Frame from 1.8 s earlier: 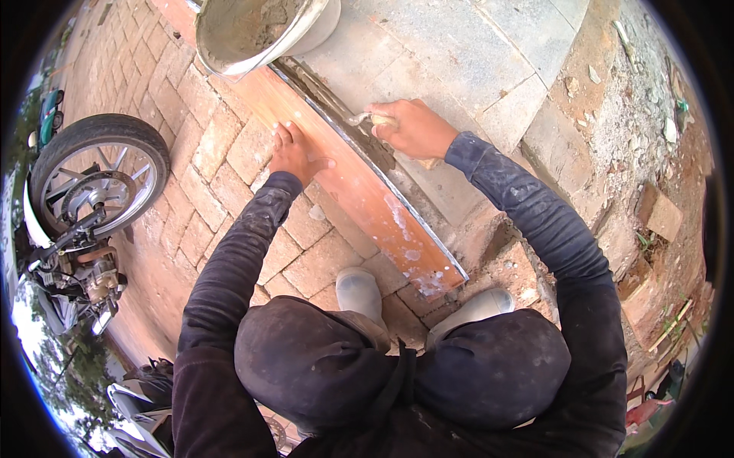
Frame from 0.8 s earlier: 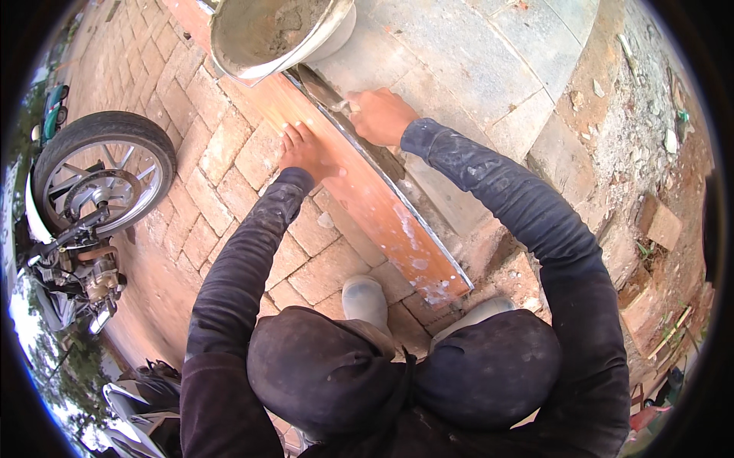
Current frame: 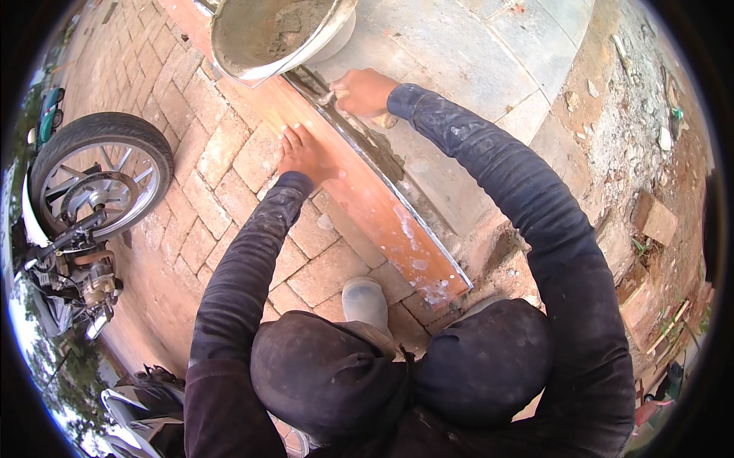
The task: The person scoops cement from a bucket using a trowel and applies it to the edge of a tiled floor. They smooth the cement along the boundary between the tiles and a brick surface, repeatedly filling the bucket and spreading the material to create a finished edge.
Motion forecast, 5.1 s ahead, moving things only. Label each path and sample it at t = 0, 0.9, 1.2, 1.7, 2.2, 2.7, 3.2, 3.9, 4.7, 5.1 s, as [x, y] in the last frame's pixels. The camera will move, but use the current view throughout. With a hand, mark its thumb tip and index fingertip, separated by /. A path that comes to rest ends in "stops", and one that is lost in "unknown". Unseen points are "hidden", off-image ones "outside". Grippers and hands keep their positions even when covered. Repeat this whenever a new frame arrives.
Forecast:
metal trowel with wooden handle: [322, 100] [442, 233] [412, 204] [404, 180] [392, 163] [372, 147] [352, 128] [380, 157] [427, 208] [428, 206]
right hand: [344, 103]/[336, 88] [472, 247]/[459, 221] [433, 222]/[427, 197] [429, 201]/[422, 178] [415, 179]/[407, 154] [398, 159]/[389, 139] [375, 142]/[366, 122] [411, 165]/[397, 143] [448, 222]/[437, 195] [451, 224]/[443, 200]

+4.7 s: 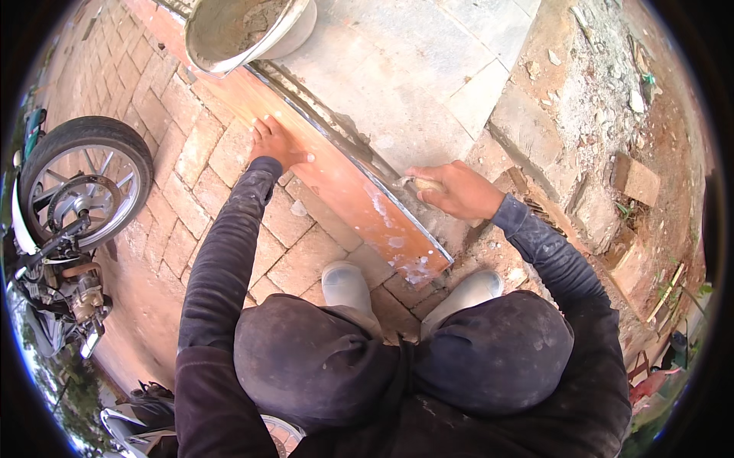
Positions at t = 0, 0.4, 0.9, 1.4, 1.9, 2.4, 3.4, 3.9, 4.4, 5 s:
metal trowel with wooden handle: [396, 181] [398, 181] [385, 185] [470, 188] [553, 177] [442, 234] [252, 209] [266, 253] [251, 276] [452, 216]
white plastic cement bucket: [245, 24] [245, 24] [245, 24] [254, 3] [344, 32] [217, 229] [235, 236] [237, 236] [210, 240] [200, 253]
left hand: [311, 158]/[263, 116] [313, 155]/[265, 113] [319, 153]/[271, 113] [243, 32]/[251, 46] [293, 82]/[289, 74] [205, 276]/[201, 262] [186, 248]/[189, 232] [192, 257]/[193, 240] [160, 284]/[164, 269] [345, 220]/[313, 185]
right hand: [418, 192]/[404, 168] [422, 196]/[413, 174] [414, 200]/[405, 174] [495, 237]/[495, 208] [556, 238]/[566, 203] [520, 251]/[518, 212] [276, 188]/[274, 186] [291, 244]/[284, 229] [284, 275]/[272, 260] [491, 236]/[484, 210]

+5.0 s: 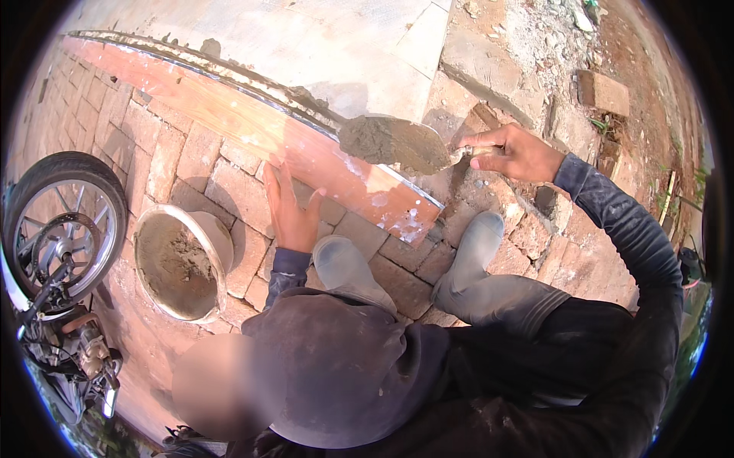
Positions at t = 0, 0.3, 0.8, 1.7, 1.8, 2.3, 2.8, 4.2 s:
metal trowel with wooden handle: [431, 153] [426, 170] [426, 167] [394, 157] [399, 159] [391, 147] [293, 181] [246, 225]
white plastic cement bucket: [183, 262] [183, 262] [183, 262] [183, 262] [183, 262] [183, 262] [183, 262] [226, 209]
right hand: [476, 163]/[462, 141] [464, 175]/[455, 153] [464, 179]/[452, 154] [430, 163]/[418, 148] [437, 162]/[424, 146] [435, 147]/[421, 125] [362, 160]/[338, 137] [298, 231]/[271, 214]

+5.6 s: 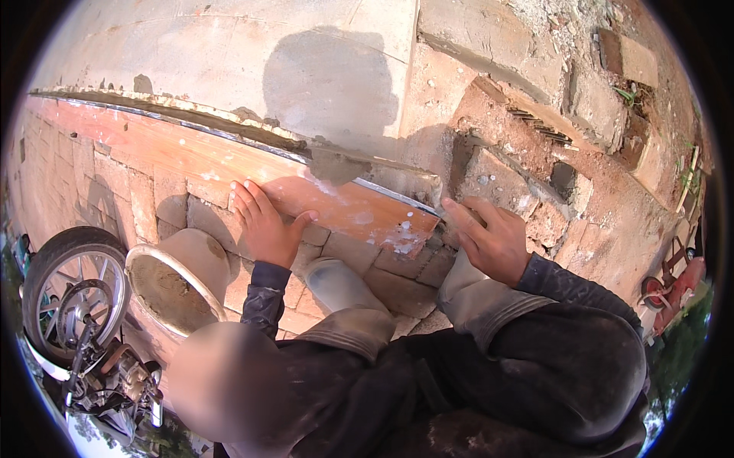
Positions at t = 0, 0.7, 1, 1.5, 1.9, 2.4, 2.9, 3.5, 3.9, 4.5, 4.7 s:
metal trowel with wooden handle: [422, 189] [422, 185] [420, 188] [414, 187] [410, 186] [429, 219] [411, 203] [393, 180] [372, 178] [348, 165] [378, 176]
right hand: [465, 233]/[449, 203] [478, 235]/[452, 203] [476, 233]/[449, 203] [468, 237]/[440, 206] [465, 237]/[439, 205] [482, 258]/[470, 222] [455, 221]/[448, 202] [433, 173]/[428, 160] [410, 186]/[411, 171] [386, 166]/[389, 159] [416, 169]/[414, 161]

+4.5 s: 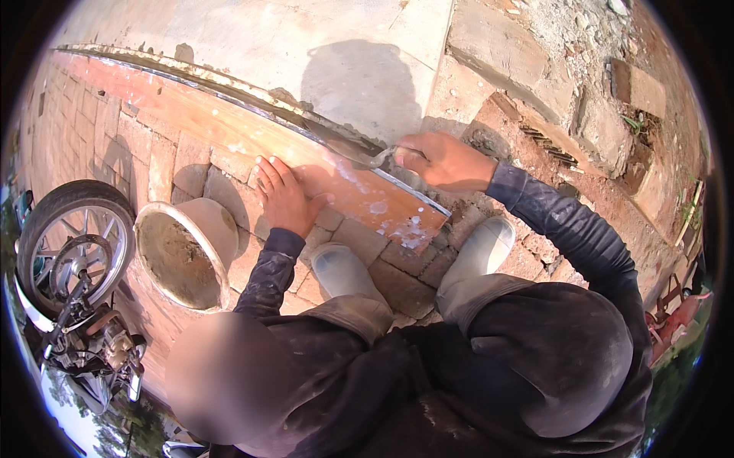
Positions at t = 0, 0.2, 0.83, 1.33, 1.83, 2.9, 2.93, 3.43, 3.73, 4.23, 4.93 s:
metal trowel with wooden handle: [369, 156] [396, 168] [401, 209] [414, 199] [398, 175] [431, 197] [429, 193] [369, 160] [334, 147] [317, 141] [261, 98]
right hand: [404, 159]/[406, 155] [431, 164]/[429, 159] [445, 216]/[442, 214] [453, 198]/[448, 203] [436, 174]/[433, 164] [470, 195]/[465, 186] [468, 193]/[464, 184] [408, 158]/[405, 146] [363, 143]/[369, 139] [350, 133]/[353, 126] [280, 87]/[297, 89]

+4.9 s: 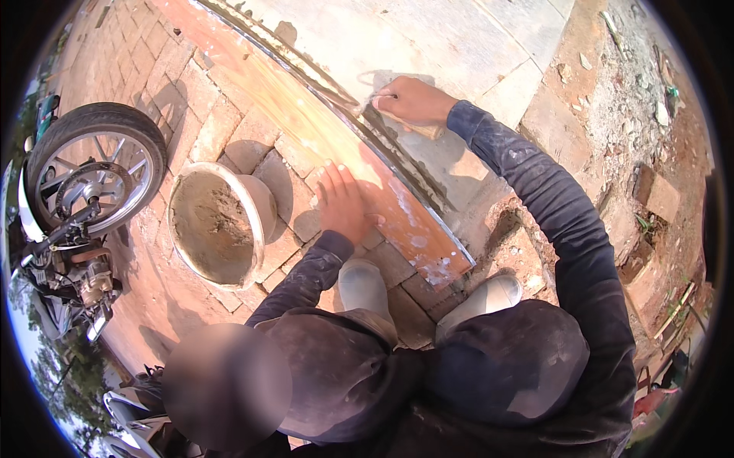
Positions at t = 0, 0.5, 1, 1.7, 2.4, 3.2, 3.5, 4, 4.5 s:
metal trowel with wooden handle: [353, 106] [458, 222] [476, 250] [492, 241] [262, 199] [293, 179] [295, 190] [270, 180] [273, 171]
white plastic cement bucket: [220, 224] [220, 224] [220, 224] [220, 224] [257, 214] [262, 191] [256, 189] [264, 186] [266, 184]
right hand: [377, 105]/[386, 111] [490, 229]/[488, 221] [499, 257]/[499, 252] [536, 293]/[535, 250] [349, 210]/[299, 203] [336, 214]/[315, 186] [332, 229]/[315, 198] [302, 229]/[292, 204] [326, 196]/[293, 185]

